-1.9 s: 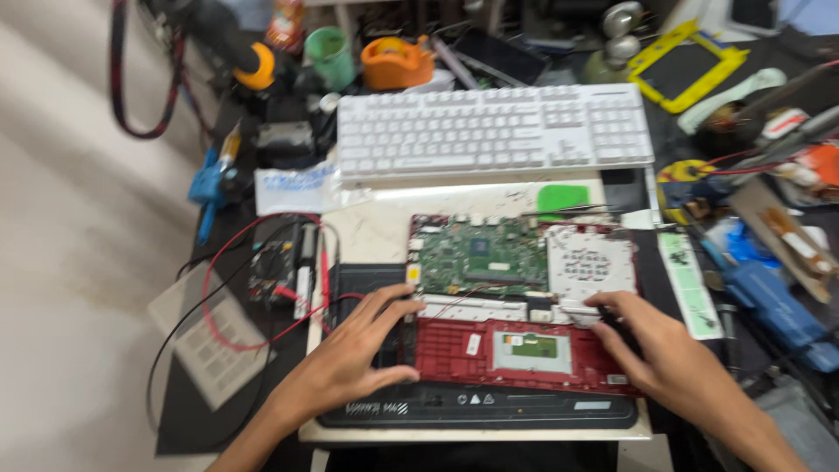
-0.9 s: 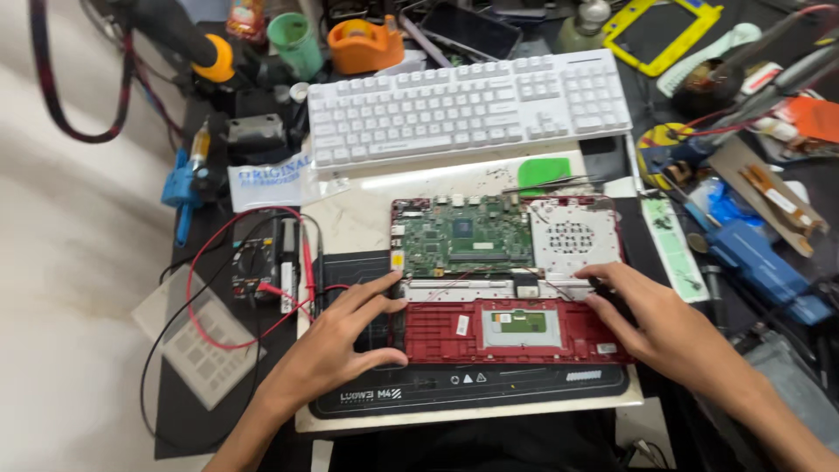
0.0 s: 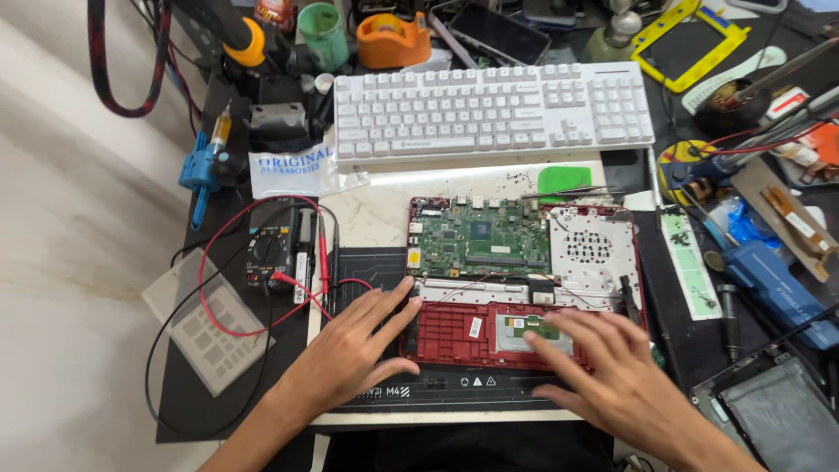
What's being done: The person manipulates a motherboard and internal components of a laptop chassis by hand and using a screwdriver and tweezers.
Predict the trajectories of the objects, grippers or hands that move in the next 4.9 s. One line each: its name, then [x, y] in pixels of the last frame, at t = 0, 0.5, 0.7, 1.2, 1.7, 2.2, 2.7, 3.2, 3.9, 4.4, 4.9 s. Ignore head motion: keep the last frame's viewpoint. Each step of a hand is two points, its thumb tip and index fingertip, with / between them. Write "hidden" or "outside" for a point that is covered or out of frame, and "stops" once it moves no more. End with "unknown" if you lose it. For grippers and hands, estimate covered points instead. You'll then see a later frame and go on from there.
red laptop chassis with motherboard: [524, 285] [525, 272] stops
metal tweezers: [568, 194] [568, 194] [568, 194] [568, 194] [568, 194] [555, 170] [578, 158] [519, 255] [501, 289] [491, 296] [488, 295]
left hand: [416, 375]/[416, 300] [426, 367]/[423, 300] [430, 371]/[425, 298] [489, 319]/[475, 240] [483, 277]/[472, 233] [473, 271]/[463, 239] [470, 267]/[464, 240] [419, 313]/[421, 291] [404, 333]/[414, 312] [398, 334]/[409, 313] [404, 334]/[422, 305]
right hand: [544, 391]/[538, 333] [559, 367]/[552, 325] [571, 350]/[570, 307] [640, 275]/[633, 251] [717, 199]/[725, 194] [580, 178]/[560, 160] [566, 178]/[573, 159] [516, 273]/[510, 251] [482, 309]/[481, 292] stops

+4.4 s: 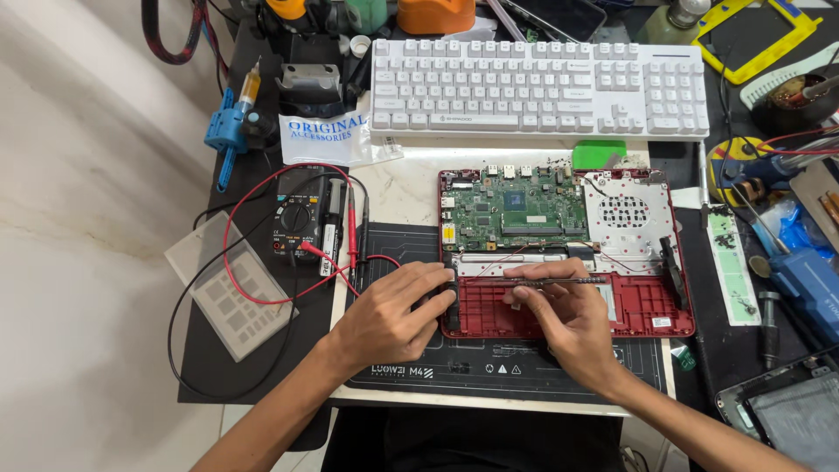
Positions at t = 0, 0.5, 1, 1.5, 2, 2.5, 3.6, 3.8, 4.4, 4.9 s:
metal tweezers: [544, 282] [539, 281] [532, 275] [544, 266] [515, 279] [506, 290] [504, 298] stops
left hand: [433, 312]/[448, 293] [438, 313]/[459, 286] [442, 307]/[460, 281] [435, 297]/[453, 267] [438, 280]/[446, 248] [437, 282]/[445, 249] [436, 286]/[449, 250] stops
right hand: [526, 294]/[529, 277] [524, 293]/[524, 280] [516, 289]/[517, 277] [524, 279]/[528, 265] [503, 285]/[501, 273] [497, 301]/[496, 285] [495, 307]/[494, 294] [494, 308]/[497, 296] stops

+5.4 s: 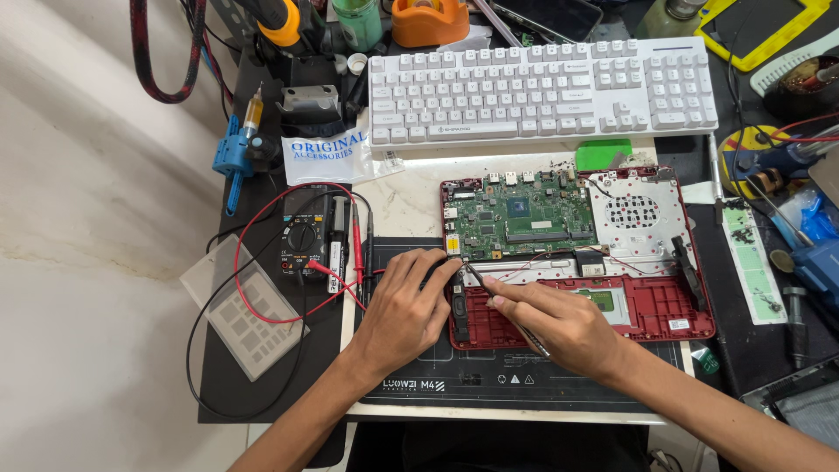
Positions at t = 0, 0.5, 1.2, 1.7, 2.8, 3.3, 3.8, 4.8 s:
metal tweezers: [507, 308] [496, 301] [487, 290] [487, 292] [485, 289] stops
left hand: [443, 296]/[454, 261] [444, 297]/[455, 260] [443, 297]/[456, 259] [443, 298]/[458, 259] [442, 298]/[457, 261] [442, 297]/[459, 260] [443, 298]/[458, 261] [453, 269]/[459, 258]

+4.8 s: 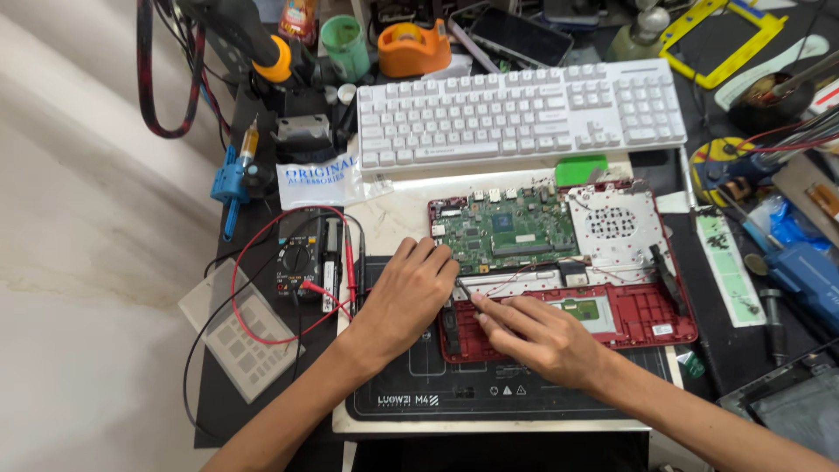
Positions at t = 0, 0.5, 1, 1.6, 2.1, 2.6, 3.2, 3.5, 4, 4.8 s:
metal tweezers: [472, 298] [475, 298] [498, 325] [547, 274] [579, 283] [571, 287] [574, 289] [574, 281] [573, 275] [594, 282]
left hand: [440, 283]/[446, 272] [452, 279]/[457, 270] [453, 277]/[461, 264] [441, 330]/[438, 296] [478, 293]/[482, 264] [473, 301]/[482, 276] [485, 325]/[501, 295] [485, 327]/[501, 296] [488, 328]/[502, 300] [505, 306]/[511, 289]
right hand: [490, 331]/[496, 323] [496, 333]/[486, 311] [497, 329]/[489, 309] [529, 291]/[528, 271] [566, 294]/[567, 277] [556, 299]/[557, 279] [557, 305]/[560, 287] [559, 299]/[555, 286] [555, 294]/[548, 283] [582, 297]/[580, 278]

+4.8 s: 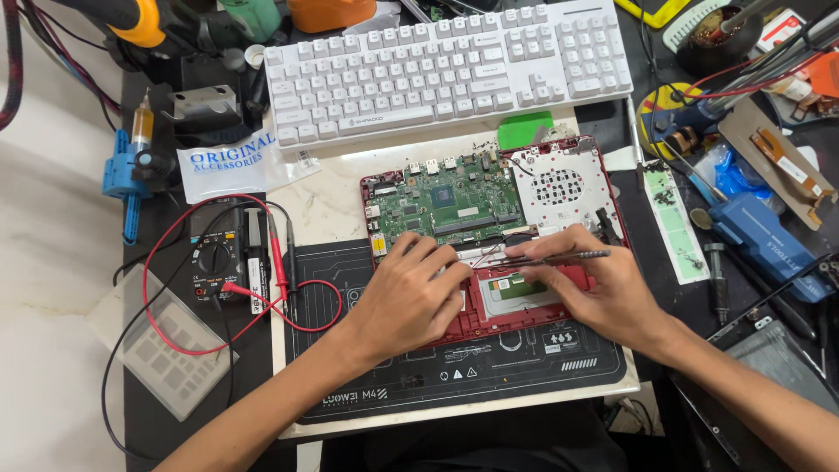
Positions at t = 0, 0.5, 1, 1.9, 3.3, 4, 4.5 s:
metal tweezers: [547, 260] [539, 260] [545, 248] [611, 237] [599, 242] [599, 241] [600, 233]
left hand: [457, 292]/[462, 274] [453, 297]/[463, 276] [459, 302]/[476, 268] [481, 289]/[502, 268] [484, 295]/[530, 269] [486, 293]/[519, 267] [489, 291]/[526, 267]
right hand: [535, 275]/[532, 257] [528, 276]/[530, 257] [527, 269]/[522, 257] [591, 254]/[596, 234] [579, 257]/[590, 247] [578, 255]/[592, 246] [576, 248]/[584, 238]

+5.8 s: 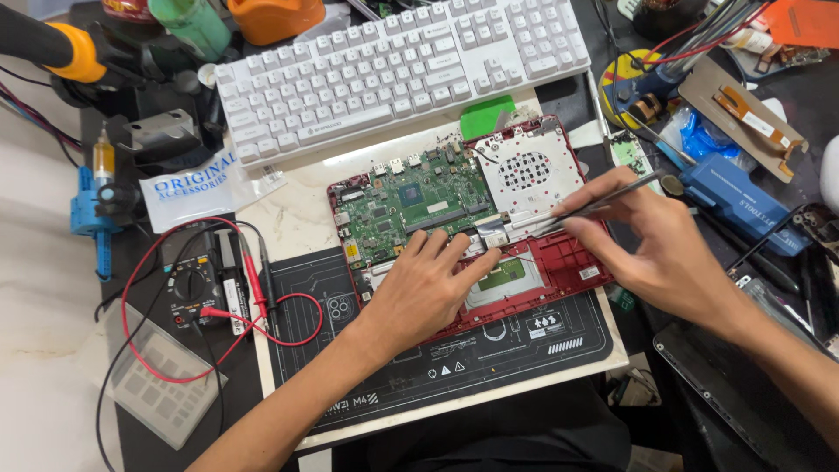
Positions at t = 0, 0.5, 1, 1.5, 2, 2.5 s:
metal tweezers: [596, 205] [595, 227] [600, 176] [572, 154] [587, 165] [617, 193]
black laptop speaker with thin wire: hidden [592, 233] [585, 181] [558, 160] [579, 172] [621, 206]
left hand: [462, 281]/[494, 247] [457, 283]/[493, 249] [458, 281]/[494, 247] [459, 284]/[499, 249] [461, 278]/[505, 244] [494, 277]/[526, 236]
right hand: [576, 227]/[574, 212] [578, 245]/[587, 217] [574, 200]/[585, 191] [548, 179]/[561, 170] [565, 188]/[573, 180] [588, 218]/[597, 216]

